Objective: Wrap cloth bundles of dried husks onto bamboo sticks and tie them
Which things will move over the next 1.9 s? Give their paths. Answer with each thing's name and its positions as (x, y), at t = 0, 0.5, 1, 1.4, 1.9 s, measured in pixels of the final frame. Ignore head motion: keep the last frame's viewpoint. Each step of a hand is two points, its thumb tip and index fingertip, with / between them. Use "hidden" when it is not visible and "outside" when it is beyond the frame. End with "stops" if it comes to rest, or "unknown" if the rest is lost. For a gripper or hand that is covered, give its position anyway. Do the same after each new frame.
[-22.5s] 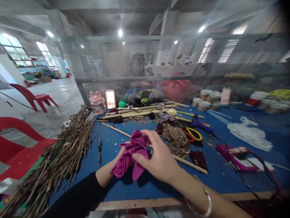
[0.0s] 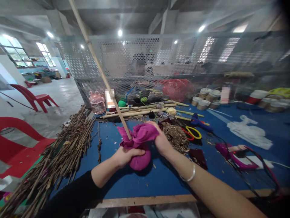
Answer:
magenta cloth bundle: (139, 147) (138, 152) (139, 156) (145, 160) (139, 156)
long bamboo stick: (101, 70) (89, 86) (130, 92) (164, 98) (101, 91)
left hand: (146, 152)/(147, 143) (142, 153)/(141, 138) unknown
right hand: (147, 128)/(144, 126) (149, 153)/(151, 151) (139, 148)/(142, 142) (137, 147)/(135, 145) (137, 149)/(141, 146)

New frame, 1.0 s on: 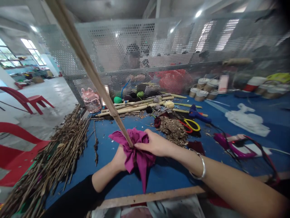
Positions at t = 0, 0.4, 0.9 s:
magenta cloth bundle: (137, 154) (143, 158) (137, 155)
long bamboo stick: (123, 87) (160, 91) (90, 88)
right hand: (136, 146)/(140, 139) (134, 145)/(132, 144) (134, 148)/(139, 143)

